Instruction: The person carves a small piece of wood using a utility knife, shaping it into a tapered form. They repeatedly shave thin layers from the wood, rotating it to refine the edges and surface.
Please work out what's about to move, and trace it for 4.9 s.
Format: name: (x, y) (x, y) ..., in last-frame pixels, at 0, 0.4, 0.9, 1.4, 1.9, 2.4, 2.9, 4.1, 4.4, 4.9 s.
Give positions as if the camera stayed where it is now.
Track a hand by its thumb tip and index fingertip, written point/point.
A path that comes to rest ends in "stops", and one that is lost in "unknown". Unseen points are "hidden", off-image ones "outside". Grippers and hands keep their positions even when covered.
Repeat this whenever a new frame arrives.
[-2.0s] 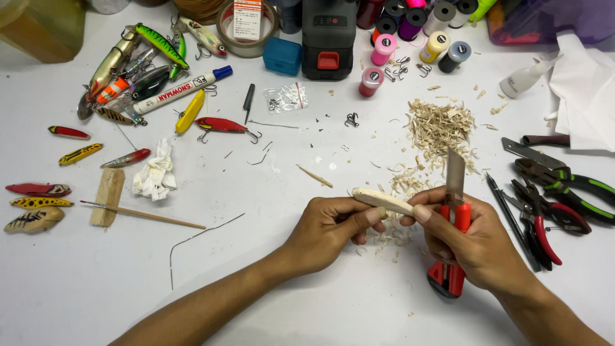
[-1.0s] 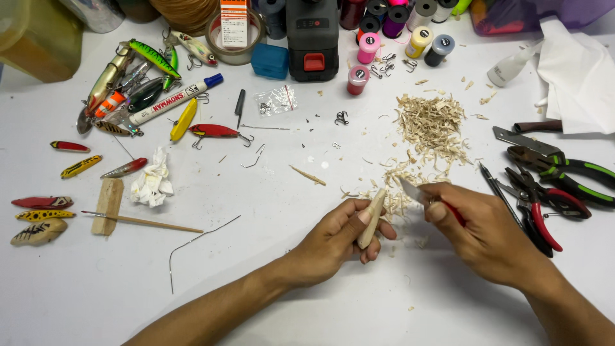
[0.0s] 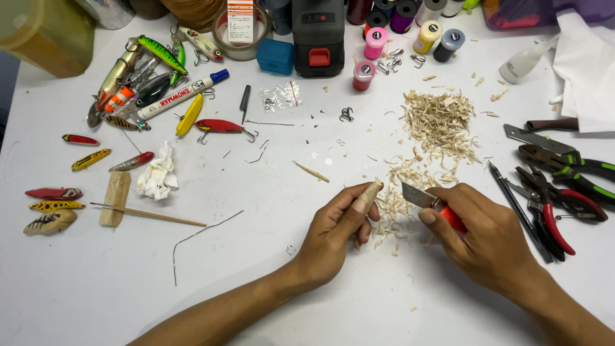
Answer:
small tapered wooden lure blank: (363, 203) (358, 213) (362, 223) (364, 227) (364, 226) (364, 224) stops
red utility knife: (450, 215) (444, 216) (418, 226) (423, 228) (425, 230) (426, 229) (426, 230) (430, 227) (433, 223) (427, 227)
left hand: (364, 205)/(380, 186) (378, 237)/(378, 192) (397, 248)/(393, 218) (400, 242)/(372, 232) (403, 255)/(376, 232) (397, 243)/(366, 233) (400, 249)/(367, 232) (403, 237)/(368, 237) (402, 232)/(388, 237) (405, 262)/(373, 231)
right hand: (425, 215)/(429, 196) (415, 215)/(418, 193) (384, 233)/(385, 210) (387, 232)/(399, 219) (381, 241)/(412, 229) (381, 244)/(414, 233) (380, 242)/(414, 233) (384, 235)/(420, 232) (386, 224)/(423, 229) (382, 232)/(419, 233)

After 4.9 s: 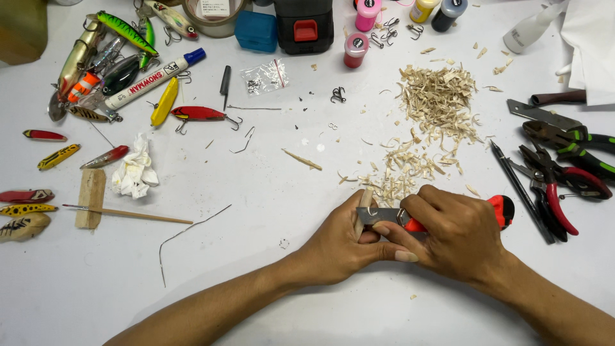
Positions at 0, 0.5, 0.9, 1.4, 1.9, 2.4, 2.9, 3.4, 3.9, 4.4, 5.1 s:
red utility knife: (430, 216) (430, 216) (432, 214) (440, 210) (429, 216) (429, 217) (429, 216) (430, 214) (439, 209) (428, 214) (430, 215)
left hand: (408, 256)/(372, 223) (405, 244)/(375, 225) (407, 243)/(386, 230) (411, 252)/(365, 227) (404, 252)/(378, 224) (404, 251)/(379, 223) (403, 243)/(388, 227) (408, 241)/(372, 241) (406, 233)/(357, 228) (408, 256)/(390, 233) (410, 244)/(408, 245)
right hand: (381, 223)/(421, 223) (380, 222)/(421, 222) (382, 217)/(421, 220) (396, 208)/(429, 210) (379, 222)/(420, 221) (379, 223)/(421, 224) (380, 218)/(418, 221) (381, 223)/(417, 217) (390, 205)/(427, 216) (381, 219)/(420, 221) (378, 224)/(415, 218)

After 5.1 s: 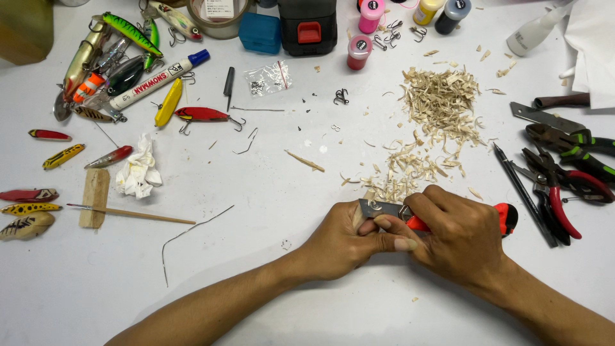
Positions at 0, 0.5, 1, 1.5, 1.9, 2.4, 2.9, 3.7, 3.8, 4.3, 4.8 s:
red utility knife: (432, 216) (446, 206) (437, 212) (437, 213) (436, 211) (438, 212) (447, 205) (442, 209) (449, 199) (452, 189) (439, 216)
left hand: (413, 245)/(411, 246) (408, 234)/(356, 229) (408, 236)/(396, 215) (402, 228)/(374, 230) (413, 253)/(390, 211) (406, 236)/(380, 222) (416, 249)/(361, 231) (408, 230)/(358, 228) (403, 224)/(359, 228) (390, 214)/(389, 216) (414, 259)/(374, 229)
right hand: (381, 225)/(418, 220) (404, 194)/(441, 211) (387, 220)/(425, 219) (386, 221)/(421, 215) (391, 217)/(427, 217) (385, 225)/(428, 220) (407, 195)/(440, 206) (395, 207)/(436, 216) (411, 190)/(445, 204) (434, 183)/(435, 136) (401, 223)/(416, 214)

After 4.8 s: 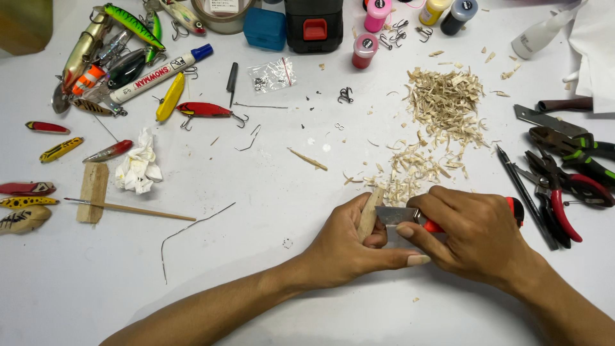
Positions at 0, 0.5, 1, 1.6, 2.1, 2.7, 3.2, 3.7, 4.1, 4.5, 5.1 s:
left hand: (420, 259)/(379, 229) (416, 251)/(376, 231) (416, 245)/(374, 233) (415, 241)/(370, 237) (418, 237)/(366, 236) (418, 250)/(379, 232) (417, 241)/(369, 235) (421, 256)/(365, 234) (417, 253)/(392, 231) (418, 250)/(395, 250) (415, 236)/(361, 236)
right hand: (405, 224)/(420, 215) (398, 227)/(422, 224) (396, 226)/(426, 224) (396, 221)/(426, 221) (416, 198)/(447, 212) (395, 231)/(429, 227) (393, 229)/(430, 224) (402, 218)/(432, 221) (396, 231)/(424, 226) (393, 228)/(428, 227) (405, 210)/(439, 223)

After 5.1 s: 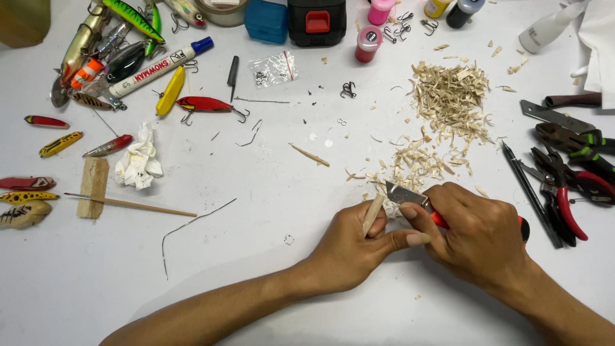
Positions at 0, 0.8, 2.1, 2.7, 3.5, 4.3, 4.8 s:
small tapered wooden lure blank: (372, 214) (371, 220) (379, 216) (370, 204) (379, 200) (377, 208) (375, 206)
red utility knife: (448, 215) (443, 222) (455, 198) (452, 214) (446, 216) (442, 220) (442, 219)
left hand: (419, 233)/(364, 233) (427, 247)/(432, 251) (420, 244)/(380, 231) (392, 208)/(389, 219) (385, 216)/(397, 187) (407, 240)/(391, 218) (400, 232)/(387, 211)
right hand: (409, 207)/(443, 220) (399, 225)/(431, 226) (421, 194)/(430, 180) (425, 209)/(427, 201) (400, 218)/(410, 198) (396, 225)/(416, 212) (396, 219)/(425, 218)

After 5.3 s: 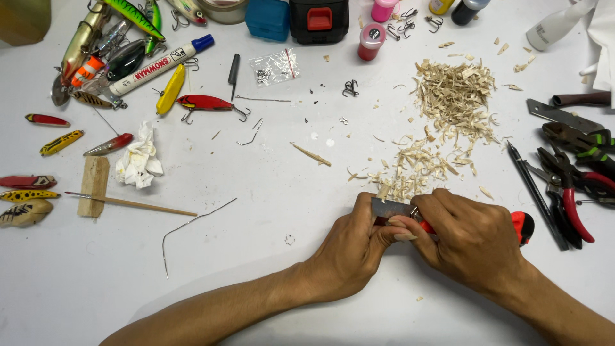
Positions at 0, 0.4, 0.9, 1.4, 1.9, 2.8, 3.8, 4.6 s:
small tapered wooden lure blank: (375, 212) (374, 214) (372, 214) (372, 213) (375, 212) (380, 200) (379, 209) (377, 213)
red utility knife: (444, 220) (445, 220) (446, 221) (447, 221) (446, 222) (458, 212) (450, 217) (449, 220)
left hand: (395, 230)/(381, 220) (399, 230)/(380, 220) (400, 226)/(376, 224) (403, 224)/(373, 227) (422, 250)/(372, 228) (389, 209)/(393, 214) (392, 232)/(396, 218) (407, 233)/(392, 214)
right hand: (400, 217)/(429, 220) (400, 217)/(429, 220) (396, 217)/(432, 222) (398, 215)/(435, 223) (404, 222)/(436, 225) (423, 205)/(451, 213) (405, 225)/(432, 219) (405, 220)/(435, 222)

